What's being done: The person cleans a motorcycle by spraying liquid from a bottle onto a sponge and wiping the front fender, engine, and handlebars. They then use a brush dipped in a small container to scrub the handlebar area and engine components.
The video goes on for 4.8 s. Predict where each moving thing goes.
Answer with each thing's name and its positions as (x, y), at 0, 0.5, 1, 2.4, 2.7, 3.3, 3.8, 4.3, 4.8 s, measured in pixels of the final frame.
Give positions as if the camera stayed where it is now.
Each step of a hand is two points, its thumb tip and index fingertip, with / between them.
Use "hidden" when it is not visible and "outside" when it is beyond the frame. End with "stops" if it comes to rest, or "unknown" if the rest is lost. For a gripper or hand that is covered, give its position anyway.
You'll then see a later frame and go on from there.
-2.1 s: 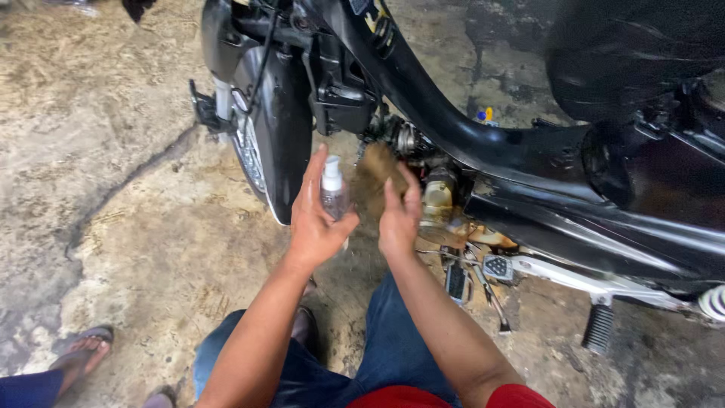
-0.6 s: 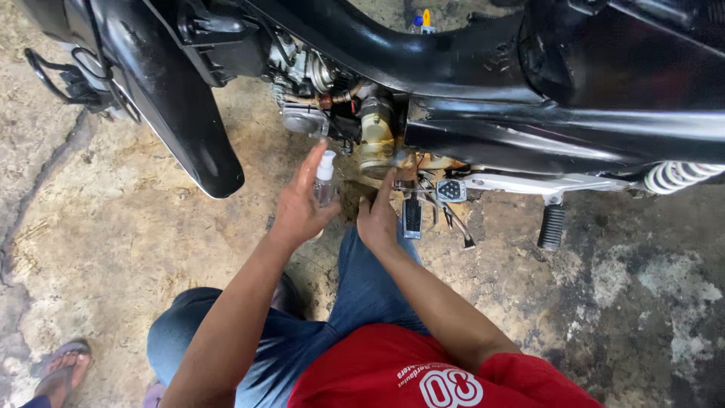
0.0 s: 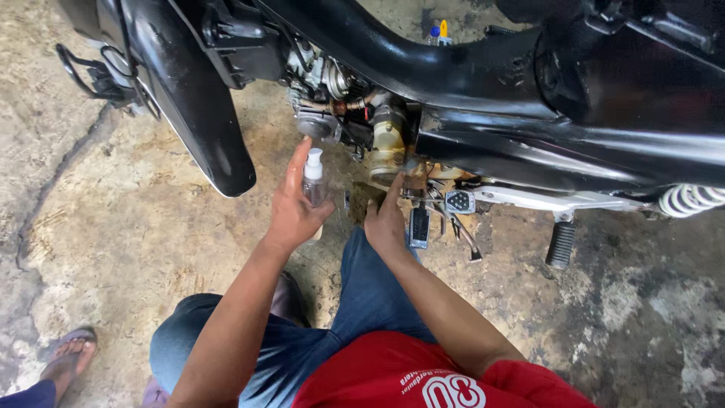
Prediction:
clear spray bottle with white pump: (314, 190) (307, 185) (238, 167) (199, 178) (180, 173) (114, 193) (146, 181) (193, 171) (212, 165)
brown sponge pad: (366, 202) (359, 191) (345, 109) (176, 25) (125, 18) (182, 67) (203, 85) (229, 80) (301, 31)
left hand: (328, 200)/(305, 140) (324, 206)/(293, 141) (262, 180)/(190, 107) (222, 180)/(142, 122) (209, 177)/(121, 112) (150, 192)/(20, 146) (177, 189)/(84, 133) (223, 178)/(145, 107) (240, 173)/(160, 99)
right hand: (374, 201)/(408, 172) (366, 194)/(393, 170) (345, 104)/(358, 93) (187, 91)/(158, 42) (148, 60)/(116, 23) (199, 108)/(175, 78) (209, 134)/(198, 101) (236, 113)/(229, 89) (307, 68)/(301, 48)

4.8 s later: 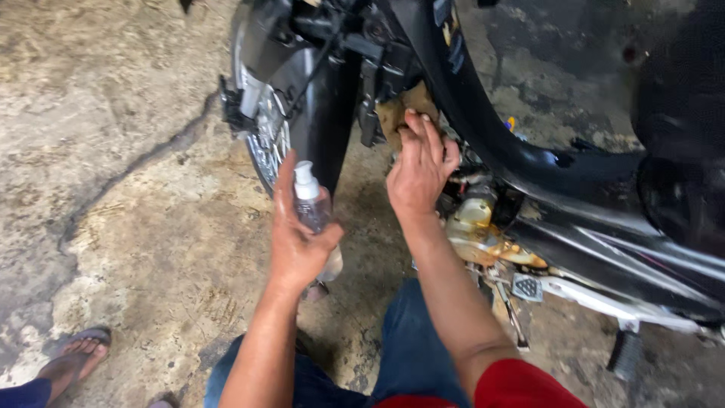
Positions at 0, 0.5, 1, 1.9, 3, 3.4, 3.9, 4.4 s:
clear spray bottle with white pump: (315, 215) (320, 215) (332, 218) (343, 218) (367, 217) (364, 218) (396, 233) (400, 227)
brown sponge pad: (406, 113) (371, 130) (437, 209) (379, 216) (385, 205) (384, 219) (430, 217) (398, 184)
left hand: (335, 227)/(290, 154) (338, 225)/(297, 154) (350, 227)/(321, 152) (360, 230)/(330, 153) (383, 227)/(362, 153) (378, 227)/(357, 153) (407, 245)/(397, 173) (409, 250)/(392, 179)
right hand: (402, 143)/(402, 127) (362, 156)/(366, 141) (420, 195)/(463, 176) (374, 201)/(417, 171) (374, 197)/(422, 169) (372, 208)/(423, 182) (427, 218)/(482, 208) (389, 219)/(411, 194)

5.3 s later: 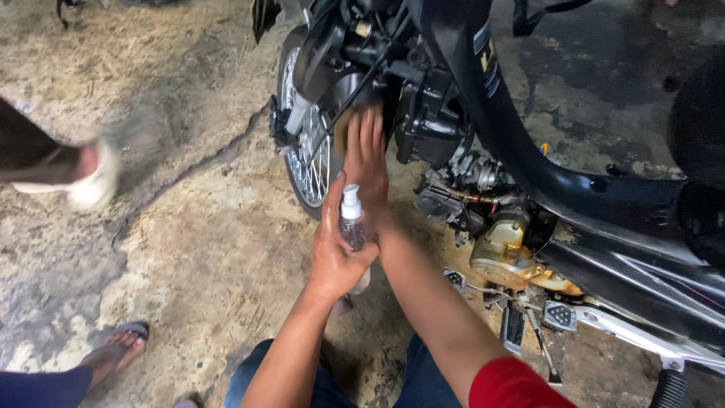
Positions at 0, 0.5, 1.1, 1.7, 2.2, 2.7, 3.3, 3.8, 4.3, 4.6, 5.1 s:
clear spray bottle with white pump: (355, 232) (346, 230) (348, 227) (349, 227) (325, 145) (304, 111) (315, 108) (333, 100) (315, 98) (308, 104) (285, 127)
brown sponge pad: (356, 127) (352, 169) (426, 123) (440, 111) (377, 41) (377, 15) outside outside outside (416, 15) (359, 96)
left hand: (368, 245)/(341, 178) (363, 240)/(326, 172) (366, 236)/(325, 170) (367, 235)/(330, 166) (351, 156)/(307, 68) (328, 124)/(291, 32) (340, 122)/(314, 40) (355, 115)/(334, 30) (337, 110)/(305, 34) (325, 116)/(299, 45) (303, 136)/(274, 77)
right hand: (353, 133)/(363, 98) (343, 197)/(346, 164) (423, 148)/(423, 119) (448, 123)/(443, 113) (378, 85)/(371, 44) (368, 57)/(368, 10) (462, 57)/(484, 11) (493, 12)/outside (461, 10)/outside (396, 64)/(397, 26) (351, 126)/(352, 104)

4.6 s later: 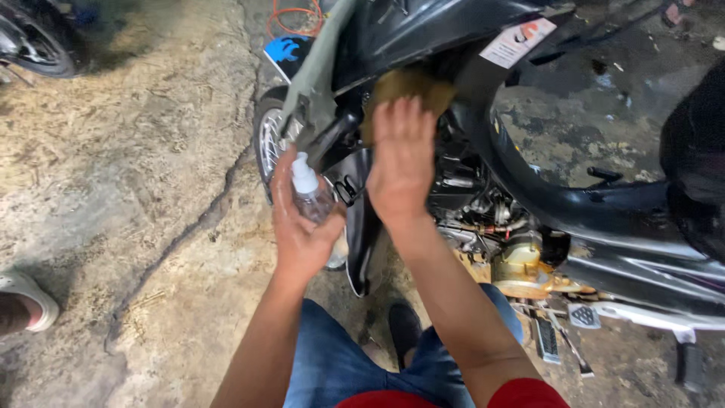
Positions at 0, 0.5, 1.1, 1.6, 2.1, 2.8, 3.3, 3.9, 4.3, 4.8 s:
clear spray bottle with white pump: (316, 207) (293, 230) (308, 229) (321, 243) (321, 242) (326, 226) (346, 220) (326, 215) (289, 210) (278, 212)
brown sponge pad: (406, 100) (347, 166) (357, 131) (366, 143) (370, 170) (382, 226) (431, 202) (397, 186) (363, 261) (359, 254)
motorcycle front wheel with black and blue flame fender: (306, 147) (306, 147) (306, 147) (306, 147) (306, 147) (306, 147) (306, 147) (306, 147) (321, 154) (322, 154)
left hand: (336, 213)/(293, 152) (314, 233)/(268, 183) (328, 234)/(285, 183) (339, 250)/(306, 195) (341, 247)/(299, 196) (346, 233)/(312, 179) (365, 227)/(331, 168) (347, 218)/(304, 160) (308, 213)/(261, 167) (297, 211)/(240, 165)
right hand: (394, 146)/(390, 114) (347, 196)/(343, 175) (365, 167)/(364, 143) (351, 164)/(355, 136) (378, 202)/(378, 188) (366, 251)/(373, 228) (439, 232)/(447, 215) (403, 197)/(403, 190) (354, 280)/(343, 265) (352, 280)/(348, 265)

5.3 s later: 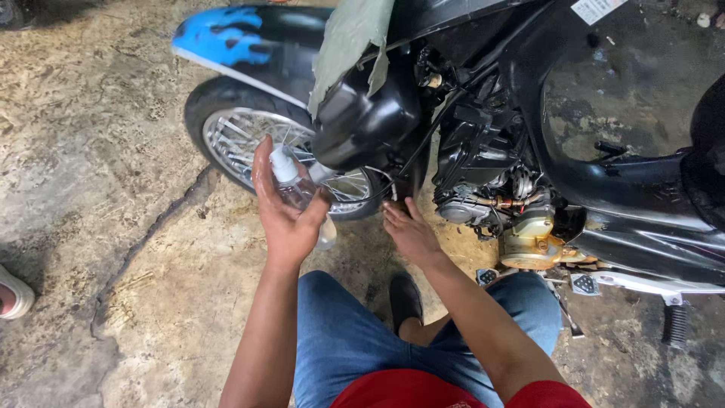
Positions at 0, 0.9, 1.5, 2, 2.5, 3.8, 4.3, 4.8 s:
clear spray bottle with white pump: (300, 195) (246, 197) (251, 199) (202, 211) (173, 168) (244, 124) (221, 112) (236, 134)
brown sponge pad: (397, 207) (397, 107) (421, 103) (435, 120) (271, 163) (247, 193) (249, 193) (238, 217)
motorcycle front wheel with black and blue flame fender: (312, 113) (285, 127) stops
left hand: (321, 196)/(267, 140) (274, 192)/(195, 156) (283, 197)/(202, 152) (238, 207)/(143, 170) (190, 168)/(107, 82) (261, 139)/(251, 67) (247, 122)/(211, 41) (256, 145)/(242, 73)
right hand: (397, 232)/(382, 216) (372, 136)/(369, 110) (402, 130)/(402, 100) (386, 161)/(387, 132) (288, 197)/(282, 172) (259, 198)/(255, 172) (257, 197)/(252, 172) (244, 200)/(247, 186)

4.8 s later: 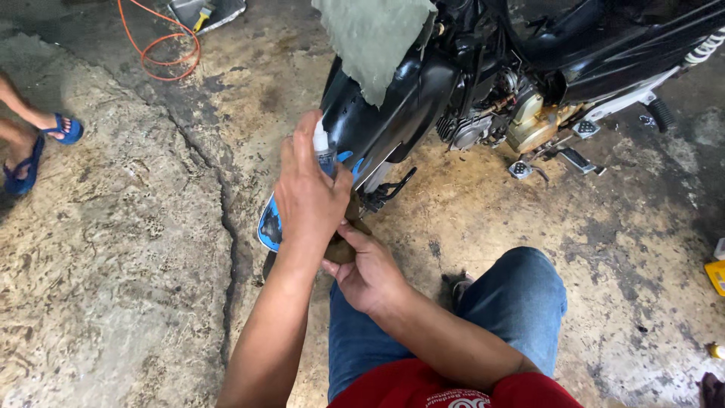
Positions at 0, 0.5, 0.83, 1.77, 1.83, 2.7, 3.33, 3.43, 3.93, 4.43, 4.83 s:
clear spray bottle with white pump: (326, 163) (321, 159) (295, 166) (235, 200) (240, 199) (251, 193) (250, 210) (275, 203) (378, 254) (356, 256) (304, 210)
brown sponge pad: (346, 240) (337, 243) (343, 222) (358, 122) (429, 58) (407, 85) (321, 100) (312, 130) (427, 150) (373, 212) (392, 207)
motorcycle front wheel with black and blue flame fender: (360, 136) (360, 136) (360, 136) (360, 136) (360, 136) (360, 136) (360, 136) (360, 136) (360, 136) (360, 136) (327, 137)
left hand: (340, 163)/(311, 106) (339, 167)/(308, 104) (312, 166)/(262, 99) (267, 192)/(168, 140) (273, 195)/(176, 140) (277, 191)/(176, 137) (283, 207)/(171, 143) (302, 209)/(203, 137) (394, 254)/(376, 208) (362, 262)/(367, 222) (316, 220)/(293, 169)
right hand: (342, 223)/(332, 213) (338, 223)/(325, 215) (346, 214)/(335, 211) (364, 163)/(352, 142) (397, 117)/(393, 92) (367, 142)/(365, 110) (326, 146)/(322, 138) (342, 137)/(342, 124) (422, 174)/(423, 152) (367, 233)/(367, 216) (395, 218)/(387, 222)

